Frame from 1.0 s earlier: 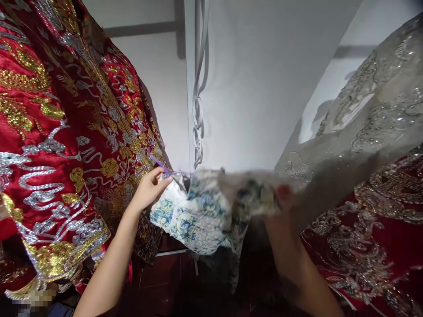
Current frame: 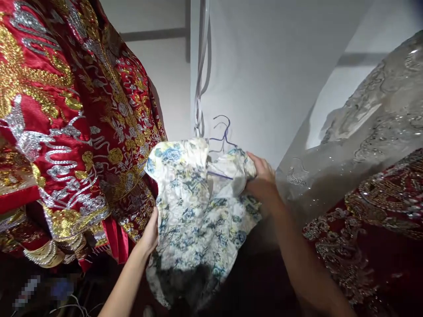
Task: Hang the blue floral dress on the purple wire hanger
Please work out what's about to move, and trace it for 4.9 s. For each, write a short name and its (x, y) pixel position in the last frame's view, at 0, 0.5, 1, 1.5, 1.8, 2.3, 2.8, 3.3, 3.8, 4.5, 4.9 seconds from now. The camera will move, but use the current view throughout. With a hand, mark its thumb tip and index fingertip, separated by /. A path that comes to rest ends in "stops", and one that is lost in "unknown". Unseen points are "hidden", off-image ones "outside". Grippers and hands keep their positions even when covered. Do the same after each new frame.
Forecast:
blue floral dress: (198, 220) (187, 218) (178, 205) (184, 212) (185, 217) (191, 221) (183, 216) (193, 202) (194, 205) (184, 207) (190, 201)
purple wire hanger: (223, 151) (197, 158) stops
left hand: (163, 209)/(170, 208) (159, 222)/(156, 219) (170, 220)/(172, 217) (182, 227)/(188, 225) (185, 239)/(190, 235) (196, 241)/(204, 239) (162, 231)/(149, 224) (188, 228)/(189, 234) (200, 236)/(200, 238) (196, 234)/(196, 239) (195, 164)/(196, 168)
right hand: (241, 183)/(243, 155) (220, 210)/(215, 209) (183, 218)/(182, 224) (192, 227)/(190, 230) (196, 233)/(193, 234) (208, 235)/(205, 239) (190, 232)/(194, 242) (185, 228)/(187, 233) (202, 234)/(200, 240) (209, 162)/(209, 166) (198, 169)/(198, 170)

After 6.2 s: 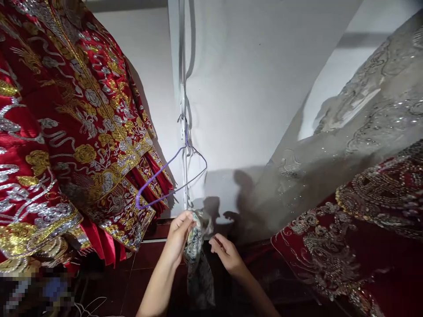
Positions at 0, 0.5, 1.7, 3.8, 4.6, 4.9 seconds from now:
blue floral dress: (198, 247) (202, 269) (149, 270) (183, 226) (184, 215) (177, 239)
purple wire hanger: (177, 172) (177, 172) (177, 172) (177, 172) (187, 139) (172, 159)
left hand: (194, 215)/(197, 221) (203, 236)/(207, 242) outside/(134, 279) (147, 167)/(143, 164) (142, 166)/(147, 159) (153, 172)/(170, 164)

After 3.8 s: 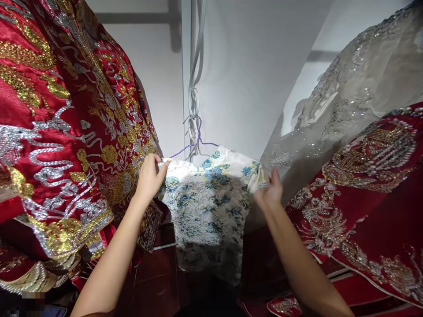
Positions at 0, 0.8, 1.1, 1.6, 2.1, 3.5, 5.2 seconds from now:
blue floral dress: (208, 211) (213, 199) (219, 214) (177, 240) (201, 201) (209, 205) (188, 199)
purple wire hanger: (198, 146) (210, 134) (204, 150) (188, 201) (192, 140) (199, 143) (199, 143)
left hand: (168, 163)/(163, 161) (171, 160)/(173, 153) (190, 161)/(199, 155) (184, 194)/(176, 213) (195, 206)/(199, 191) (205, 153)/(191, 155) (166, 165)/(164, 161)

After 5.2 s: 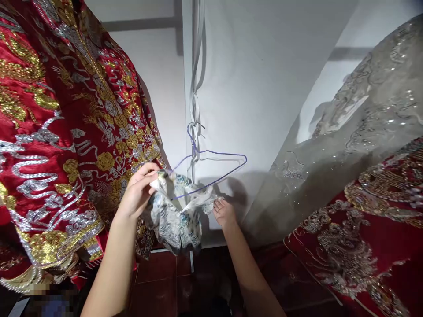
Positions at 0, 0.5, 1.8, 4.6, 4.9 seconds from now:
blue floral dress: (180, 216) (158, 248) (192, 225) (207, 214) (194, 209)
purple wire hanger: (202, 167) (202, 167) (202, 167) (215, 144) (195, 167)
left hand: (159, 177)/(157, 172) (178, 238)/(181, 240) (157, 210)/(162, 203) (165, 188)/(178, 185) (178, 209)/(171, 200)

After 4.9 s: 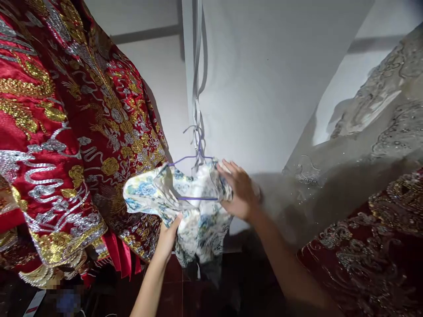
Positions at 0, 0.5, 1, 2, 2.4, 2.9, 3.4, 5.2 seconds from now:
blue floral dress: (195, 216) (186, 214) (204, 209) (199, 201) (200, 202) (220, 220) (209, 269) (219, 217)
left hand: (180, 214)/(173, 204) (185, 223)/(180, 214) (199, 239)/(199, 240) (191, 170)/(193, 170) (151, 196)/(152, 198) (196, 217)/(201, 218) (199, 257)/(203, 248) (170, 167)/(172, 166)
right hand: (219, 194)/(218, 167) (200, 223)/(200, 236) (195, 234)/(192, 247) (204, 188)/(205, 199) (198, 216)/(200, 230) (215, 219)/(208, 219) unknown

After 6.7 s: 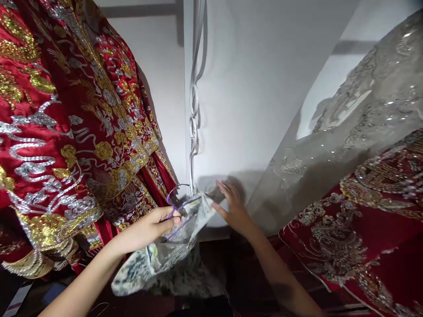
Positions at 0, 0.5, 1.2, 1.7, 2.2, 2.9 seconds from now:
blue floral dress: (172, 255) (195, 206) (198, 194) (198, 196) (190, 192) (200, 204)
purple wire hanger: (178, 218) (187, 151) (194, 157) stops
left hand: (181, 220)/(178, 228) (157, 186)/(157, 179) (190, 195)/(189, 198) (196, 200)/(195, 214) (197, 210)/(199, 221) (201, 160)/(204, 169)
right hand: (215, 203)/(216, 184) (230, 155)/(229, 164) (244, 160)/(240, 164) (251, 168)/(250, 165) (196, 217)/(195, 221) (210, 167)/(206, 160)

